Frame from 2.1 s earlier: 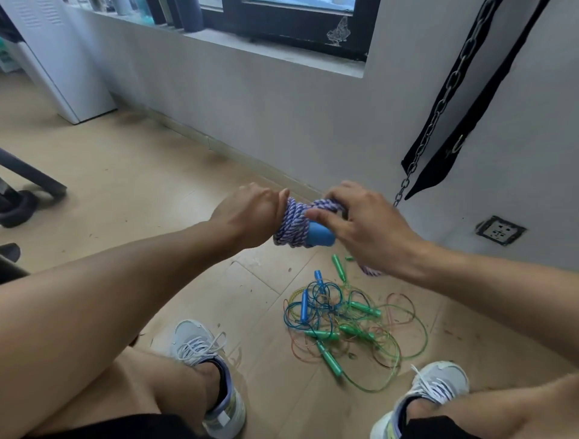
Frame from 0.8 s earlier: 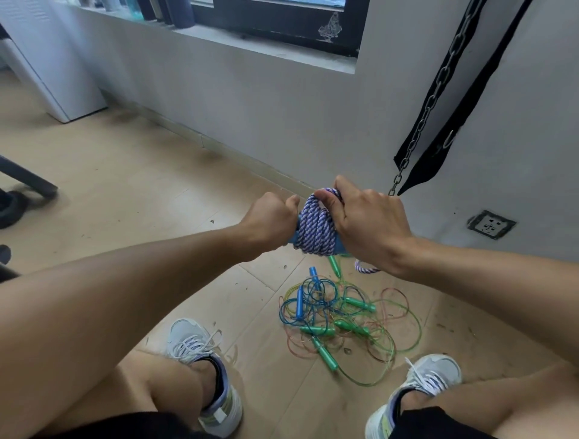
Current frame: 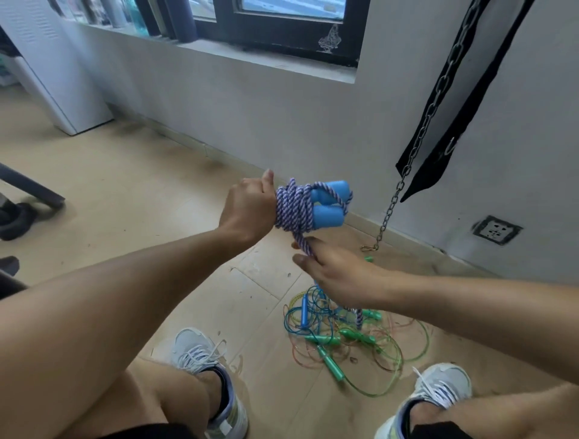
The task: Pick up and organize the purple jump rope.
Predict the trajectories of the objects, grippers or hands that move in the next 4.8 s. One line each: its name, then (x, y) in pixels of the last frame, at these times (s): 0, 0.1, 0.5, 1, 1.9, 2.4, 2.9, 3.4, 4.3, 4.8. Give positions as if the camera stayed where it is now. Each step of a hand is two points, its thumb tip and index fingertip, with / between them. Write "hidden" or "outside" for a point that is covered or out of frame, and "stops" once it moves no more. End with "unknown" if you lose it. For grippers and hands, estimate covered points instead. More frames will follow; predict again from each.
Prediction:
purple jump rope with light blue handles: (297, 207) (286, 217) (291, 241) (300, 246) (302, 246) (310, 245) (307, 243) (317, 254) (318, 261) (316, 264)
left hand: (269, 166)/(268, 207) (265, 172)/(258, 208) (290, 192)/(266, 223) (314, 235)/(269, 233) (310, 234)/(273, 237) (316, 230)/(280, 241) (312, 228)/(282, 237) (323, 244)/(293, 242) (319, 262)/(312, 253) (319, 273)/(303, 261)
right hand: (290, 254)/(292, 254) (283, 272)/(296, 285) (307, 222)/(312, 220) (333, 206)/(322, 202) (332, 239)/(323, 228) (337, 235)/(323, 227) (332, 242)/(329, 230) (336, 258)/(327, 249) (332, 262)/(320, 248) (332, 258)/(309, 241)

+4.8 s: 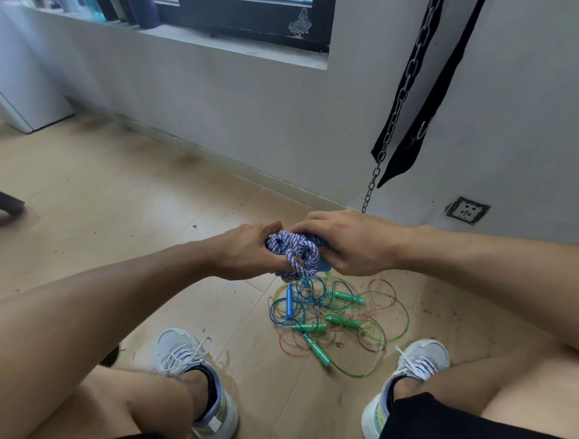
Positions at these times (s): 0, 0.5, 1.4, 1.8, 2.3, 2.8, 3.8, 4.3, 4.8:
purple jump rope with light blue handles: (296, 253) (288, 260) (283, 255) (288, 270) (281, 231) (279, 215) (282, 230) (284, 234) (279, 237)
left hand: (299, 263)/(282, 251) (292, 281)/(285, 263) (289, 252)/(272, 267) (300, 242)/(275, 274) (279, 210)/(276, 248) (270, 191)/(280, 239) (269, 191)/(274, 231) (284, 212)/(272, 208) (286, 211)/(269, 213)
right hand: (310, 247)/(288, 232) (302, 255)/(274, 229) (289, 238)/(293, 228) (303, 255)/(302, 249) (336, 222)/(324, 212) (300, 219)/(295, 214) (302, 203)/(299, 209) (303, 203)/(303, 212) (297, 231)/(287, 225)

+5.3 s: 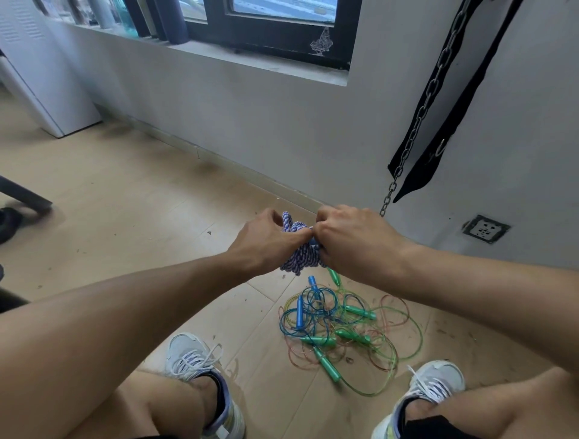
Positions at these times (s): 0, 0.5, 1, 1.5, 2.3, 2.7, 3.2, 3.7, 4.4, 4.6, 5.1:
purple jump rope with light blue handles: (302, 250) (301, 253) (317, 250) (334, 234) (331, 236) (322, 237) (332, 221) (350, 238) (336, 271) (340, 274) (350, 278)
left hand: (312, 228)/(286, 225) (303, 228)/(291, 240) (334, 232)/(309, 234) (362, 250)/(338, 249) (362, 248)/(342, 230) (350, 242)/(303, 194) (345, 251)/(340, 215) (370, 204)/(366, 192) (329, 207)/(336, 220) (334, 214)/(340, 223) (336, 227)/(332, 227)
right hand: (313, 240)/(315, 233) (319, 241)/(321, 232) (332, 195)/(336, 192) (379, 153)/(367, 164) (341, 179)/(333, 191) (340, 189)/(332, 203) (333, 179)/(316, 175) (348, 180)/(365, 161) (329, 275)/(333, 234) (327, 261)/(333, 238) (340, 235)/(332, 248)

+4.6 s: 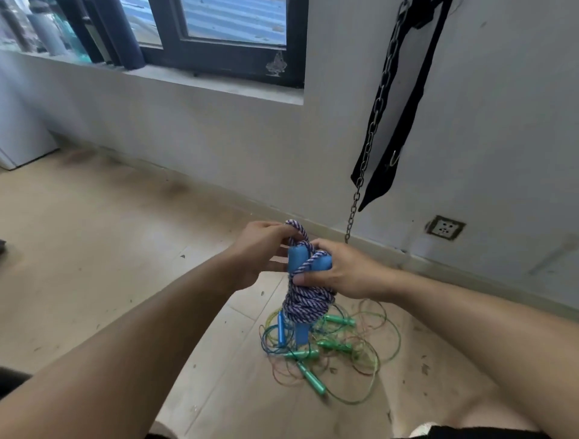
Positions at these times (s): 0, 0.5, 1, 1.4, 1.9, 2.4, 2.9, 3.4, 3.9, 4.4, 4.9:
purple jump rope with light blue handles: (307, 293) (316, 296) (323, 305) (316, 267) (321, 273) (331, 277) (332, 287) (329, 229) (347, 154) hidden hidden
left hand: (296, 235)/(303, 242) (298, 247)/(296, 246) (302, 261)/(295, 253) (332, 299)/(319, 294) (334, 313)/(330, 272) (336, 246)/(352, 266) (331, 241)/(349, 263) (325, 206)/(326, 195) (336, 136)/(340, 134) unknown
right hand: (292, 282)/(298, 258) (303, 254)/(297, 268) (296, 279)/(298, 271) (311, 229)/(312, 234) (320, 226)/(320, 237) (325, 202)/(314, 221) (332, 204)/(319, 217) (330, 194)/(335, 192) (361, 125)/(361, 130) unknown

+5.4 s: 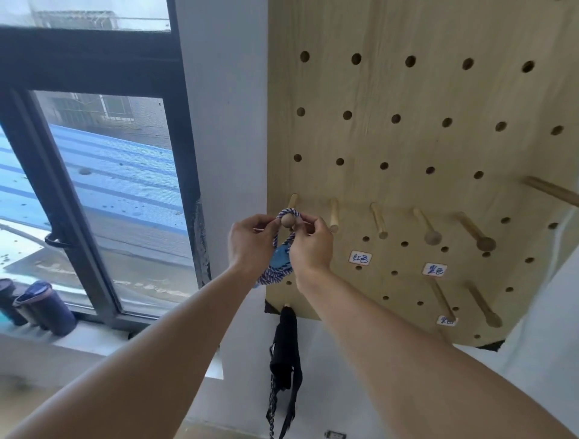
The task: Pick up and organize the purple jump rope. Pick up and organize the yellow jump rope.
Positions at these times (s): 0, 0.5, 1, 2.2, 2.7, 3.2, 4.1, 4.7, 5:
purple jump rope with light blue handles: (279, 262) (282, 250) (291, 255) hidden hidden hidden hidden hidden hidden
left hand: (278, 217)/(283, 219) (270, 227)/(272, 229) (261, 297)/(264, 299) outside outside outside outside outside outside
right hand: (300, 214)/(296, 215) (304, 208)/(301, 207) (307, 286)/(301, 275) outside outside outside outside outside outside

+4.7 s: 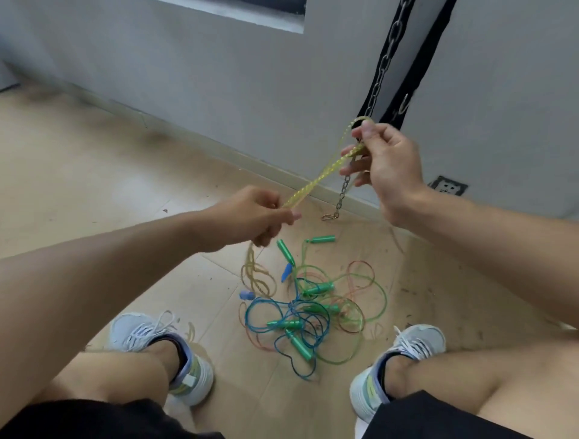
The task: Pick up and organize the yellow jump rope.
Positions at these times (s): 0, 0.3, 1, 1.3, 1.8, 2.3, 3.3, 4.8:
yellow jump rope with blue handles: (291, 203) (282, 206) (279, 228) (267, 238) (271, 254) (266, 271) (296, 205) (236, 187)
left hand: (301, 212)/(288, 225) (275, 214)/(266, 223) (270, 226)/(252, 232) (243, 240)/(243, 244) (295, 217)/(307, 221) (230, 205)/(226, 226) (287, 204)/(278, 216) (196, 160)/(191, 169)
right hand: (368, 124)/(353, 138) (409, 131)/(393, 145) (355, 171)/(359, 184) (351, 222)/(357, 208) (294, 272)/(285, 250) (325, 224)/(352, 245) (315, 228)/(319, 222) (324, 223)/(328, 240)

